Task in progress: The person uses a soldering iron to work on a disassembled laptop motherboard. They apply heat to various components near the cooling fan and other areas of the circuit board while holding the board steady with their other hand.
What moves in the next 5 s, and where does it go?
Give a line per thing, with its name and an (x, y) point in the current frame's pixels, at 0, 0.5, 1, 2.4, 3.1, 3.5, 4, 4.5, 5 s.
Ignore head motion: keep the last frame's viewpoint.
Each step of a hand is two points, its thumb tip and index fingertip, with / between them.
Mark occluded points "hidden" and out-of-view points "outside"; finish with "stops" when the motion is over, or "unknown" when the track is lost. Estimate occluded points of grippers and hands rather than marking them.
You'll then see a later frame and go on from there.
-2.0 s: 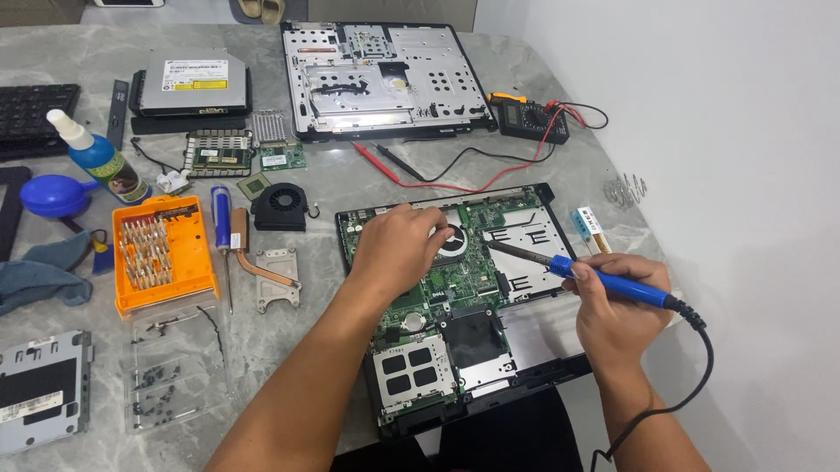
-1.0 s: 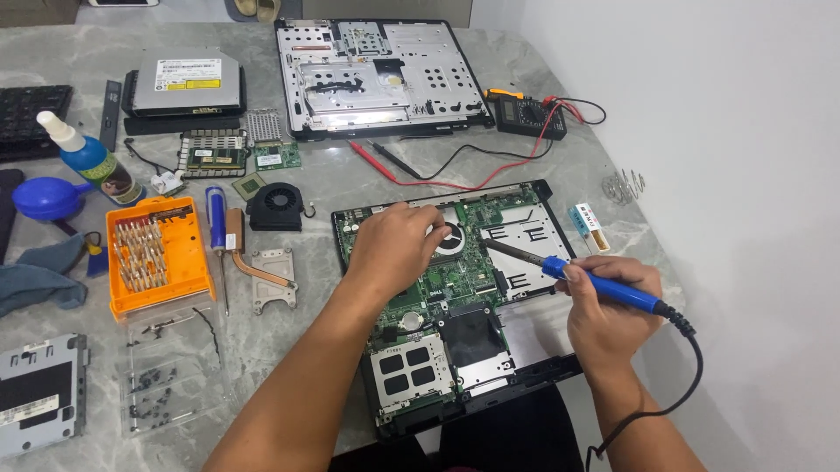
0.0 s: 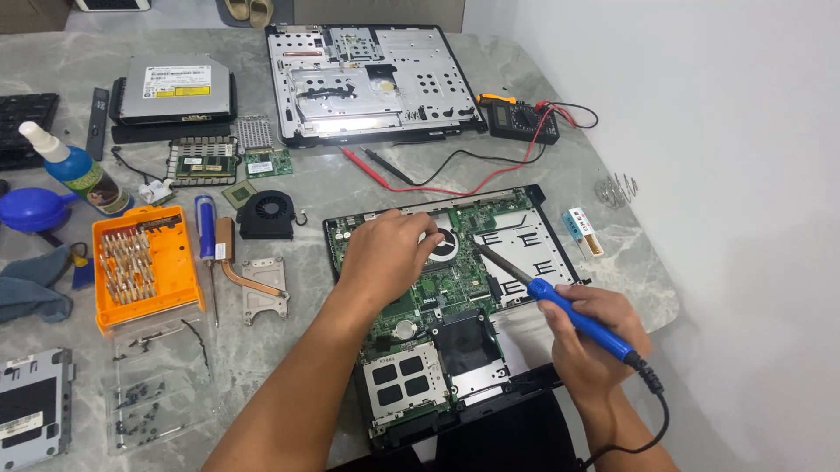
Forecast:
blue soldering iron: (550, 296) (540, 304) (538, 305) (560, 312) (546, 312) stops
right hand: (543, 296)/(573, 306) (524, 311)/(561, 312) (522, 313)/(558, 315) (568, 322)/(580, 323) (549, 324)/(564, 323) (548, 322)/(560, 323) (547, 322)/(561, 319) (547, 320)/(560, 321) (541, 324)/(556, 322)

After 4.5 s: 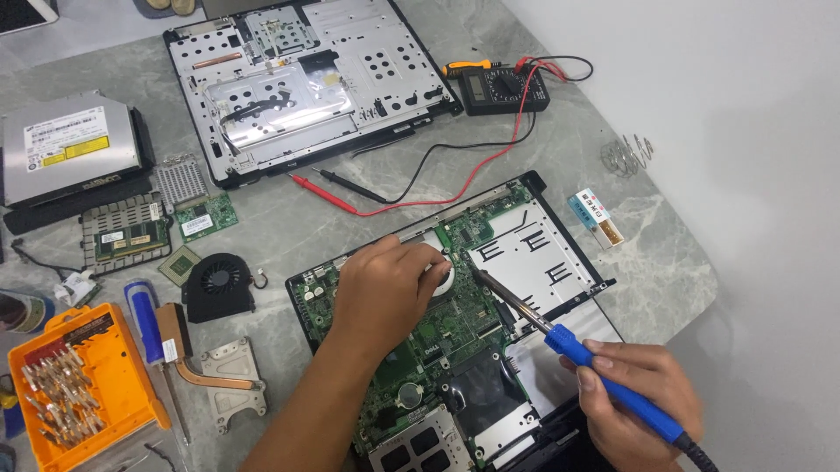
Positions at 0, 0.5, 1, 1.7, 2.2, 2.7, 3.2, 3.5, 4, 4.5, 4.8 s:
blue soldering iron: (574, 350) (570, 354) (567, 357) (583, 359) (583, 356) (578, 359) (581, 350) (607, 368) (591, 311) (577, 167) (536, 160)
left hand: (441, 262)/(431, 272) (441, 261)/(432, 270) (441, 260)/(432, 273) (442, 262)/(435, 261) (440, 261)/(431, 265) (441, 262)/(431, 264) (441, 261)/(431, 261) (441, 258)/(432, 257) (415, 239)/(409, 244) (412, 246)/(407, 250) (409, 249)/(405, 249)
right hand: (578, 364)/(594, 364) (571, 368)/(589, 365) (570, 371)/(585, 369) (585, 374)/(603, 370) (584, 356)/(595, 361) (577, 359)/(590, 364) (580, 352)/(595, 355) (614, 384)/(623, 383) (600, 326)/(612, 324) (616, 113)/(610, 139) (548, 105)/(552, 124)

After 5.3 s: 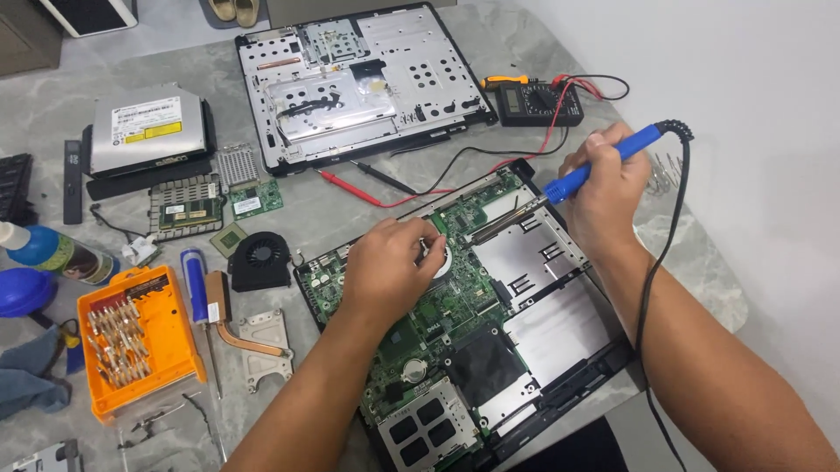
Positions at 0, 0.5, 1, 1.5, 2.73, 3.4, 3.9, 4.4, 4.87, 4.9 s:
blue soldering iron: (570, 184) (570, 184) (569, 187) (573, 186) (571, 187) (582, 293) (567, 304) (565, 305) (559, 315) (558, 317)
right hand: (590, 132)/(593, 150) (592, 132)/(594, 153) (590, 135)/(592, 154) (598, 134)/(600, 152) (598, 135)/(599, 155) (597, 303)/(610, 298) (574, 315)/(585, 308) (569, 320)/(585, 311) (559, 335)/(575, 325) (559, 336)/(575, 325)

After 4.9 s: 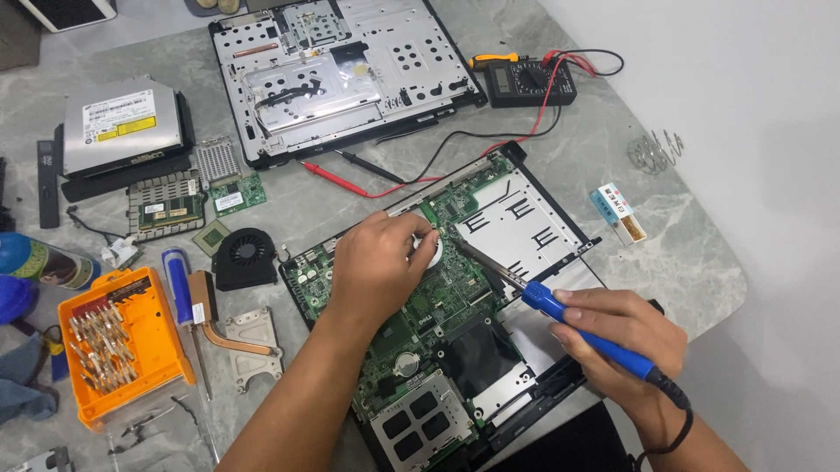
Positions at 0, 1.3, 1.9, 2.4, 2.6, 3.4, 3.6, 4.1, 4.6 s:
blue soldering iron: (551, 305) (554, 307) (554, 308) (545, 313) (539, 319) (539, 324) (544, 317) stops
right hand: (552, 326)/(568, 314) (556, 328)/(570, 318) (558, 329)/(572, 318) (548, 341)/(561, 329) (540, 349)/(553, 338) (540, 354)/(550, 344) (549, 347)/(556, 335) stops

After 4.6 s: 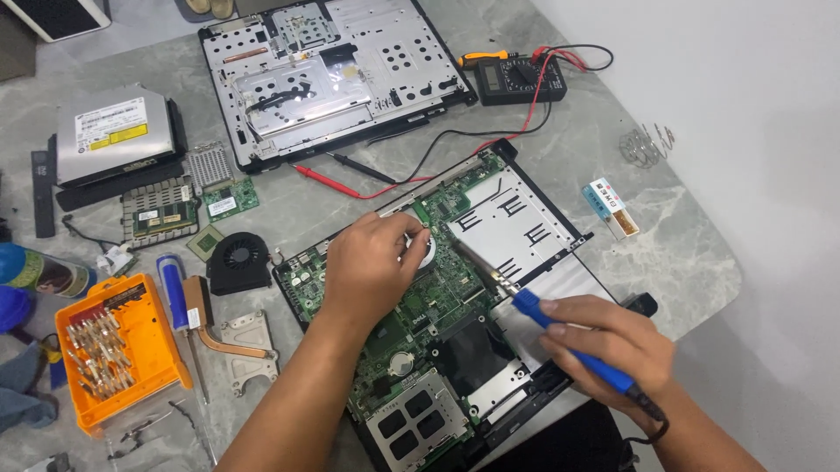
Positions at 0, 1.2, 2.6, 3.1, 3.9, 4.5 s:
blue soldering iron: (538, 311) (535, 309) (617, 293) (628, 316) (687, 418) (748, 348)
laptop base with green motherboard: (459, 312) (459, 312) (459, 312) (462, 311) (479, 338) (467, 341)
small yellow hand tool: hidden hidden (334, 263) outside outside outside
left hand: (424, 235)/(418, 244) (425, 235)/(420, 242) (371, 215)/(372, 239) outside outside outside
right hand: (545, 344)/(549, 330) (545, 340)/(548, 330) (628, 337)/(612, 321) (643, 359)/(629, 350) (688, 471)/(677, 457) (742, 399)/(725, 389)

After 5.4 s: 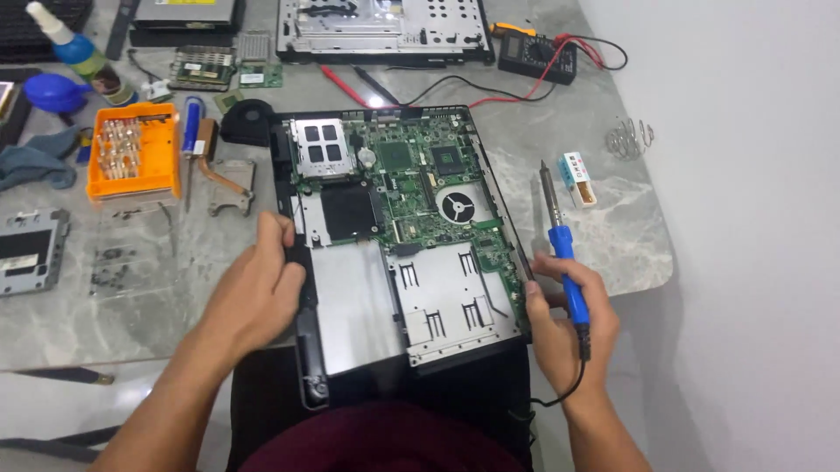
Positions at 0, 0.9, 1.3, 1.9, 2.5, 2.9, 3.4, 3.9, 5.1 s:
blue soldering iron: (564, 252) (547, 254) (578, 274) (582, 269) (521, 306) (517, 310) (498, 309) (494, 317) (486, 314)
left hand: (291, 267)/(289, 249) (298, 207)/(288, 213) (387, 204)/(386, 216) (420, 205)/(429, 189) (418, 207)/(420, 214) (426, 203)/(422, 214) (427, 201)/(429, 217) (427, 209)/(423, 219) (428, 210)/(420, 221)
right hand: (535, 285)/(544, 265) (517, 287)/(529, 279) (583, 317)/(606, 286) (581, 329)/(583, 296) (525, 326)/(535, 323) (520, 330)/(528, 333) (490, 323)/(506, 331) (486, 328)/(501, 340) (479, 325)/(488, 337)

